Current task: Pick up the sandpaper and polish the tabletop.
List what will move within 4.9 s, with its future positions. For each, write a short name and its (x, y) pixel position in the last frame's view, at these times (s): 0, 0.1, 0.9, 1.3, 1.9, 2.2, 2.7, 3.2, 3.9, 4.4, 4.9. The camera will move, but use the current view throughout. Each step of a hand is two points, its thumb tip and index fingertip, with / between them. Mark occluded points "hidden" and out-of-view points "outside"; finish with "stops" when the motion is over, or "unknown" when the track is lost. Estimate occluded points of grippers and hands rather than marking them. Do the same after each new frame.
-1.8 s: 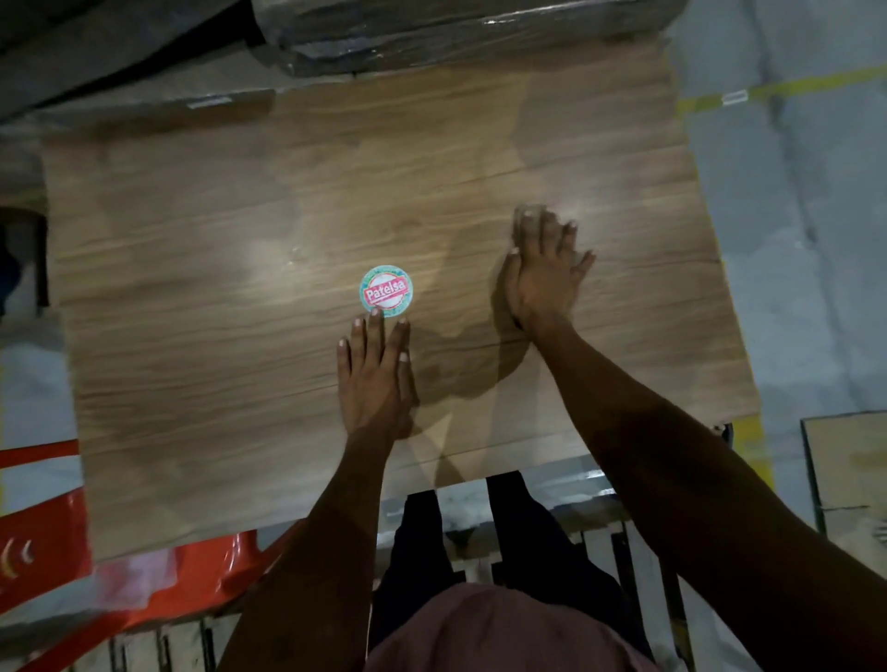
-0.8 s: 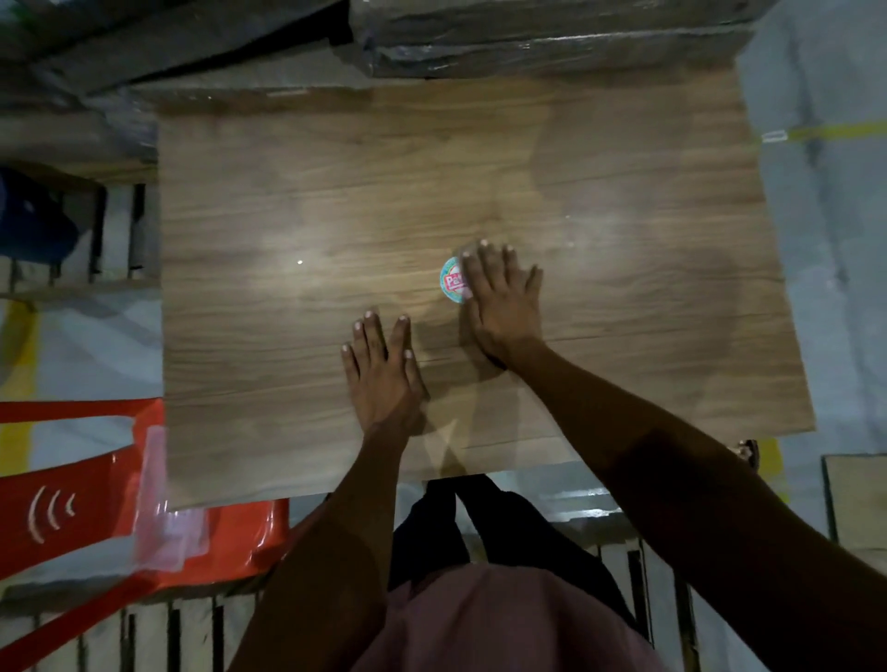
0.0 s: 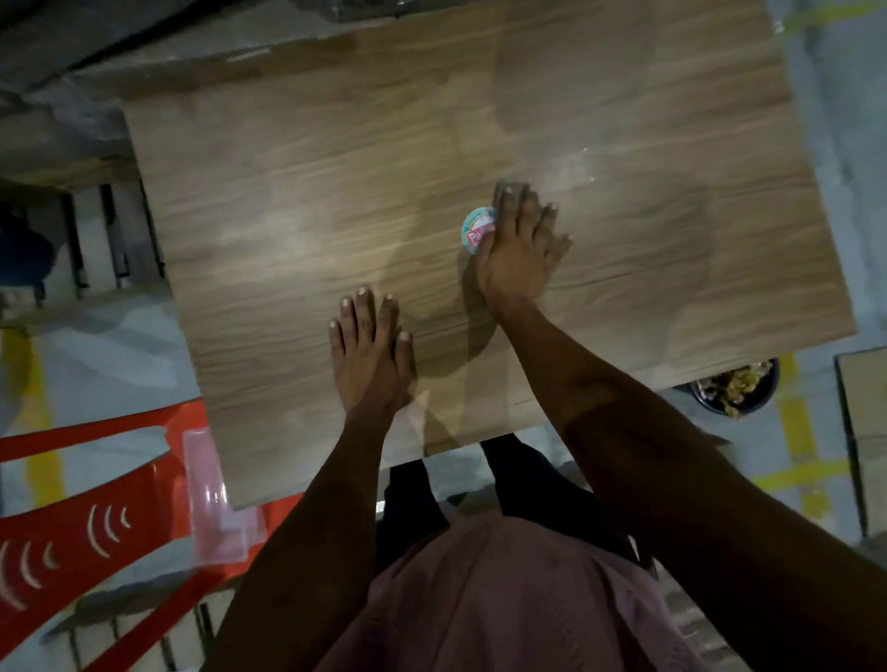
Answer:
small gray-brown sandpaper piece: (511, 212) (453, 223) (384, 229) (324, 243) (202, 282) (203, 300) (245, 318) (301, 325) (419, 296) (471, 294) (567, 274)
left hand: (398, 334)/(384, 298) (382, 333)/(365, 297) (263, 356)/(236, 324) (254, 370)/(224, 338) (234, 393)/(186, 373) (225, 411)/(179, 390) (221, 431)/(190, 405) (266, 431)/(228, 399) (333, 411)/(284, 386) (434, 379)/(388, 346) (484, 371)/(451, 332)
right hand: (491, 232)/(514, 195) (444, 248)/(450, 206) (364, 244)/(391, 211) (307, 260)/(328, 224) (185, 301)/(191, 261) (193, 324)/(193, 283) (238, 344)/(237, 302) (293, 349)/(291, 310) (409, 318)/(417, 277) (461, 320)/(465, 278) (550, 293)/(566, 254)

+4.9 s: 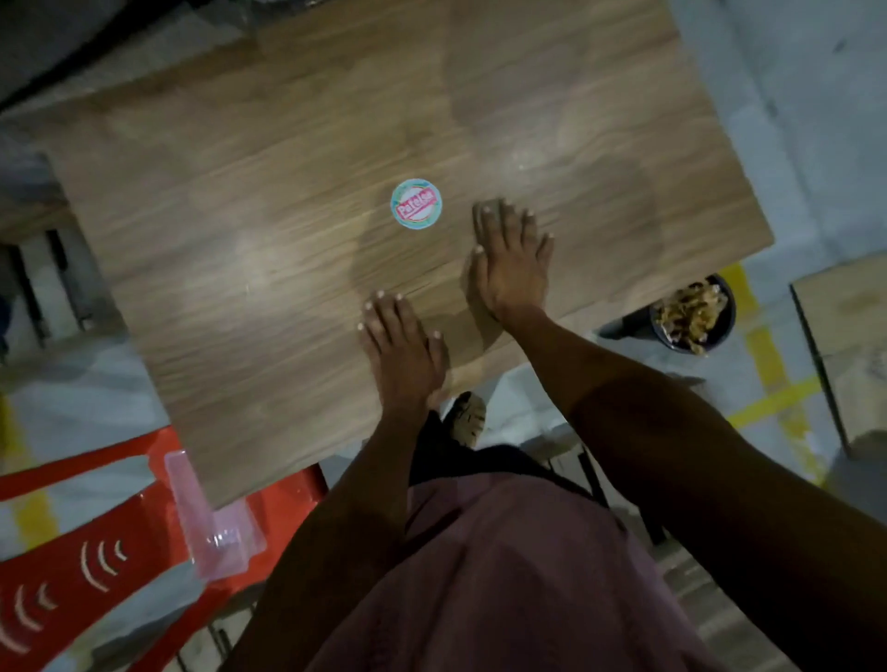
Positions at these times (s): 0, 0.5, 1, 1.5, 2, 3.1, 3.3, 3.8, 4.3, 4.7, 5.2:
small gray-brown sandpaper piece: (495, 230) (537, 230) (578, 210) (648, 170) (705, 145) (620, 237) (610, 243) (501, 310) (479, 313) (468, 301) (379, 341)
left hand: (433, 335)/(396, 304) (463, 307)/(429, 274) (553, 270)/(511, 247) (573, 267)/(536, 237) (610, 251)/(579, 220) (558, 284)/(526, 254) (537, 296)/(503, 269) (432, 366)/(400, 337) (355, 414)/(322, 387) (352, 420)/(315, 393) (302, 437)/(262, 415)
right hand: (482, 251)/(491, 211) (528, 250)/(530, 210) (573, 229)/(573, 193) (638, 186)/(644, 154) (693, 162)/(703, 130) (611, 254)/(612, 215) (608, 259)/(604, 224) (493, 330)/(497, 291) (469, 332)/(484, 294) (460, 322)/(468, 283) (370, 365)/(373, 321)

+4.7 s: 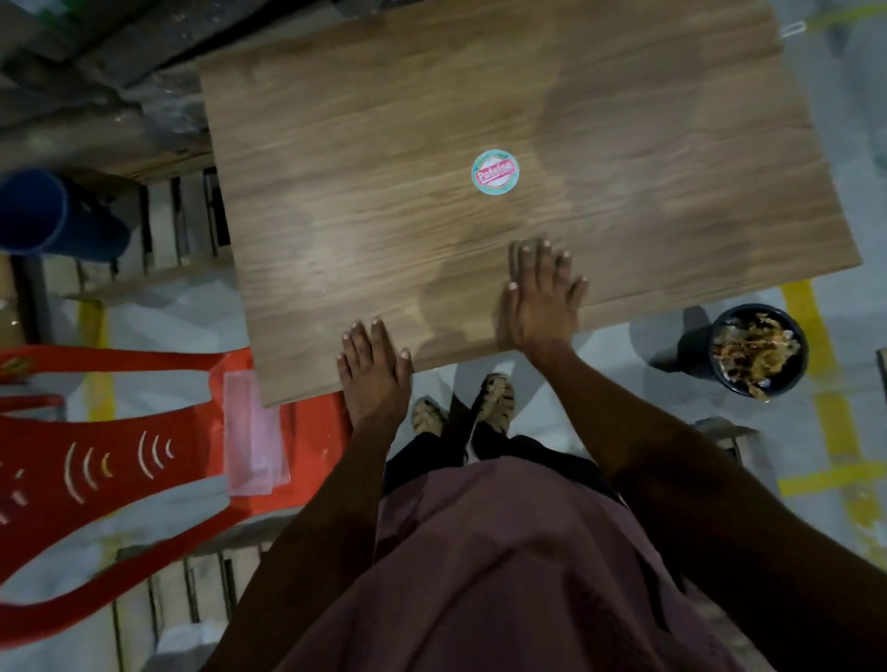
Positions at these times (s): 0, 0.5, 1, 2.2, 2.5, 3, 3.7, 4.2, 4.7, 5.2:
small gray-brown sandpaper piece: (528, 267) (438, 288) (351, 307) (275, 353) (278, 363) (287, 381) (400, 343) (482, 327) (530, 320) (587, 304)
left hand: (400, 352)/(372, 324) (352, 360)/(322, 333) (294, 376)/(271, 347) (259, 404)/(253, 375) (262, 413)/(254, 381) (259, 399)/(263, 381) (344, 376)/(341, 344) (442, 350)/(440, 308) (472, 325)/(477, 283) (525, 294)/(536, 257)
right hand: (516, 285)/(531, 252) (425, 307)/(437, 269) (336, 324)/(356, 288) (265, 372)/(263, 331) (271, 387)/(267, 345) (287, 408)/(282, 367) (396, 371)/(392, 324) (474, 353)/(481, 308) (516, 339)/(530, 301) (577, 323)/(590, 283)

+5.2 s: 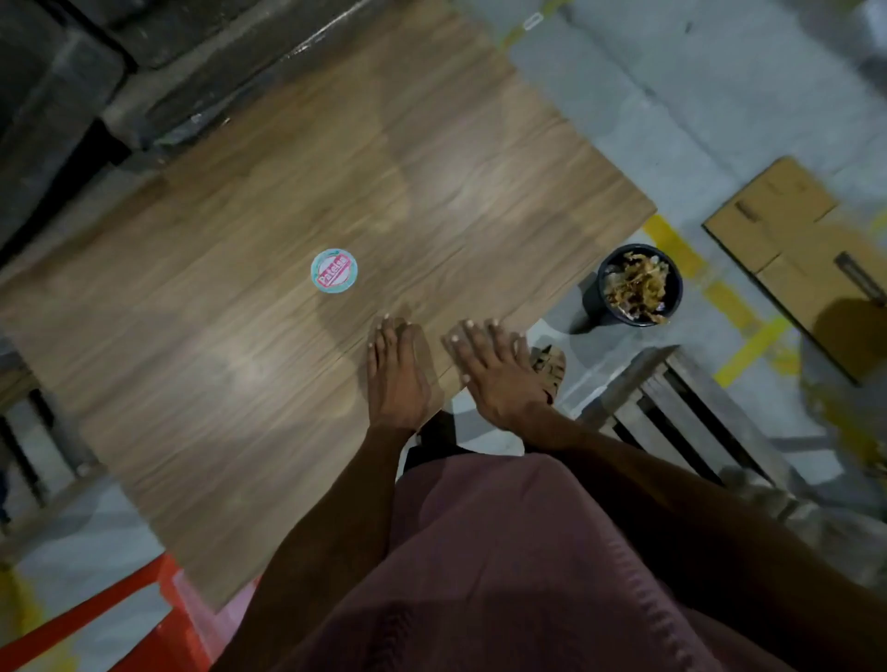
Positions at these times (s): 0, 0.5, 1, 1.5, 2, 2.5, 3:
small gray-brown sandpaper piece: (468, 349) (538, 287) (592, 242) (617, 209) (564, 249) (403, 387) (296, 480)
left hand: (413, 365)/(406, 328) (494, 298)/(477, 257) (521, 286)/(505, 246) (530, 277)/(503, 244) (477, 341)/(452, 317) (359, 407)/(372, 413) (281, 509)/(274, 498)
right hand: (469, 369)/(461, 330) (542, 312)/(526, 278) (594, 266)/(582, 231) (616, 217)/(606, 196) (569, 256)/(574, 213) (414, 386)/(410, 382) (304, 481)/(274, 454)

